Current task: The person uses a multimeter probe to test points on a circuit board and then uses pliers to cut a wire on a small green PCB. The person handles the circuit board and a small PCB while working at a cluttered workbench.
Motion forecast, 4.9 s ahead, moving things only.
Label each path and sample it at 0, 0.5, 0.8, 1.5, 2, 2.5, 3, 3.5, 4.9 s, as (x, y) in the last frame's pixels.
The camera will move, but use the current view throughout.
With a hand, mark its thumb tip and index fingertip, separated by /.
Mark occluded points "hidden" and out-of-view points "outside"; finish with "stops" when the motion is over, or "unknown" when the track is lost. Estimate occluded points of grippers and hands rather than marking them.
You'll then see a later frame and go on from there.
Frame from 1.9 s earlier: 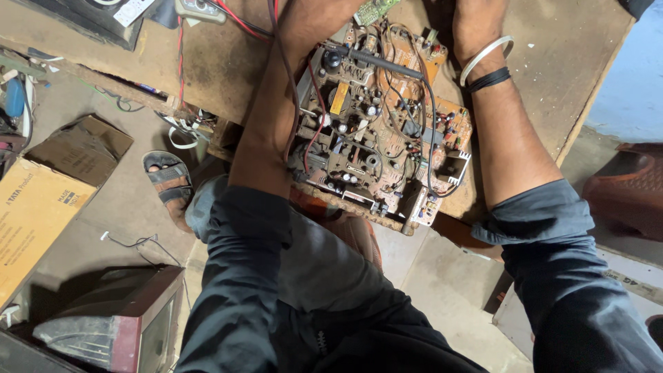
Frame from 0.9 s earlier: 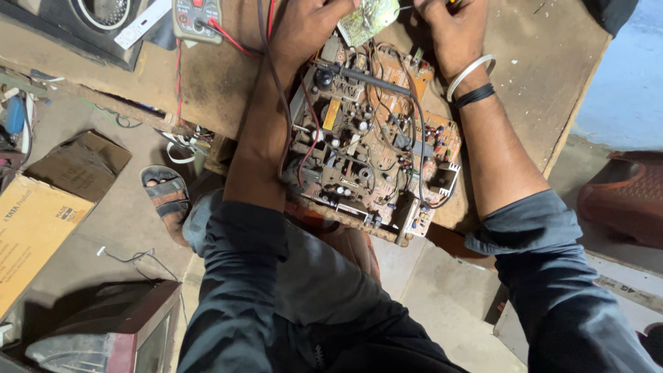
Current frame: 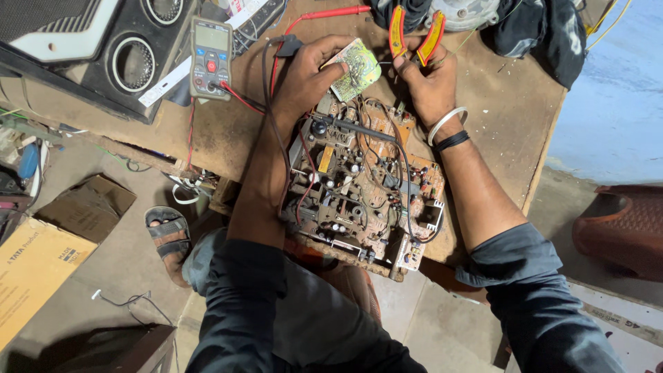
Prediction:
red and yellow handled pliers: (415, 31) (413, 36) (413, 36) (391, 48) (399, 50) (397, 55) (396, 56) (390, 57) (391, 55)
left hand: (345, 66)/(356, 43) (346, 68)/(358, 40) (330, 67)/(346, 22) (335, 66)/(352, 31) (339, 70)/(358, 41) (341, 68)/(352, 49) (341, 70)/(350, 49) (341, 69)/(348, 52) (340, 71)/(351, 45)
right hand: (396, 61)/(396, 46) (392, 61)/(390, 47) (392, 60)/(392, 47) (377, 73)/(379, 55) stops

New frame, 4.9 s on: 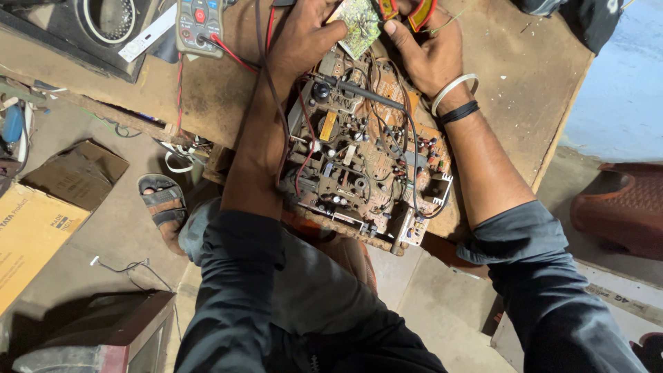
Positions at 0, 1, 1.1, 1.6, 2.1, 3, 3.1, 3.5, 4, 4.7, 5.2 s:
left hand: (345, 28)/outside (348, 26)/(364, 1) (348, 26)/(362, 2) (347, 26)/outside (347, 25)/(359, 3) (347, 27)/outside (347, 26)/outside (347, 27)/outside (346, 26)/outside (341, 12)/outside (339, 13)/outside

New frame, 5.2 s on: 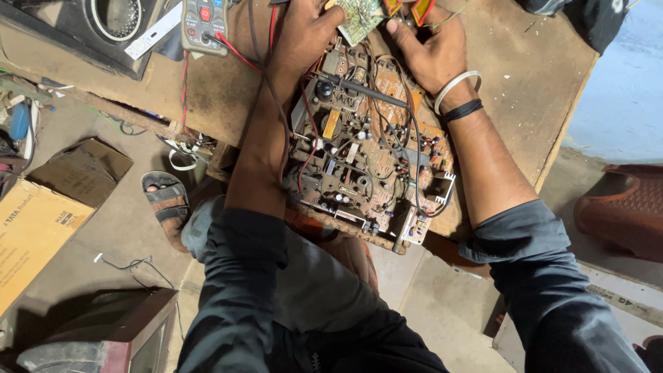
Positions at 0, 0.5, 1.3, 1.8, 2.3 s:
left hand: (344, 12)/outside (347, 11)/(344, 4) (346, 13)/(342, 7) (346, 13)/(336, 10) (336, 16)/(341, 18)

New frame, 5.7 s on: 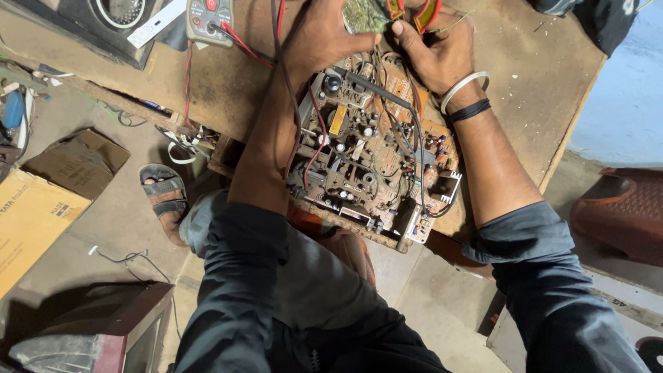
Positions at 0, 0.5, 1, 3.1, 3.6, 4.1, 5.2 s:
red and yellow handled pliers: (413, 10) (415, 10) (407, 16) (415, 11) (410, 12) (437, 9) (425, 12)
right hand: (399, 26)/(401, 15) (400, 25)/(401, 9) (398, 28)/(398, 17) (399, 20)/(405, 23) (400, 24)/(408, 26) (412, 8)/(416, 22) (404, 18)/(409, 27)

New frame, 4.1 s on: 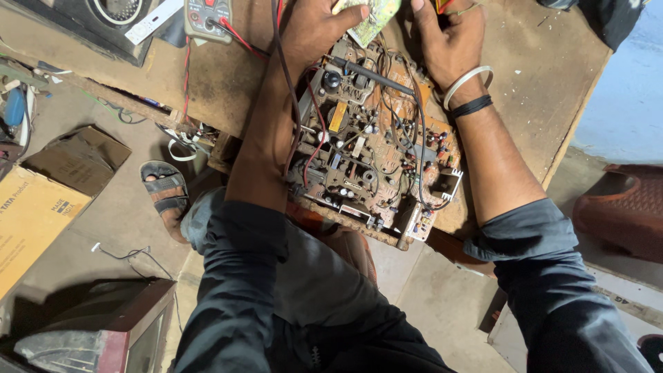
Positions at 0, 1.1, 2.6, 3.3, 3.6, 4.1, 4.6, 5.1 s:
red and yellow handled pliers: (439, 4) (427, 6) (429, 3) (423, 4) (425, 5) (429, 5) (432, 6) (422, 6)

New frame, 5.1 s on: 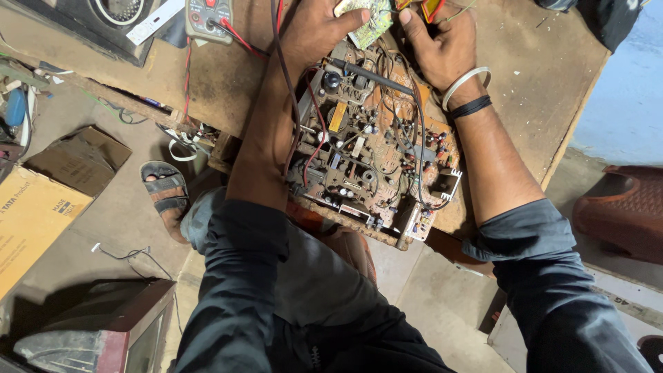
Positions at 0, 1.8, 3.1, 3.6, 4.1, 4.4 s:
red and yellow handled pliers: (422, 7) (419, 6) (426, 8) (430, 8) (455, 5) (448, 7)
right hand: (405, 13)/(412, 21) (405, 14)/(419, 32) (407, 14)/(417, 24) (407, 13)/(416, 23) (427, 0)/(429, 16) (421, 7)/(424, 18)

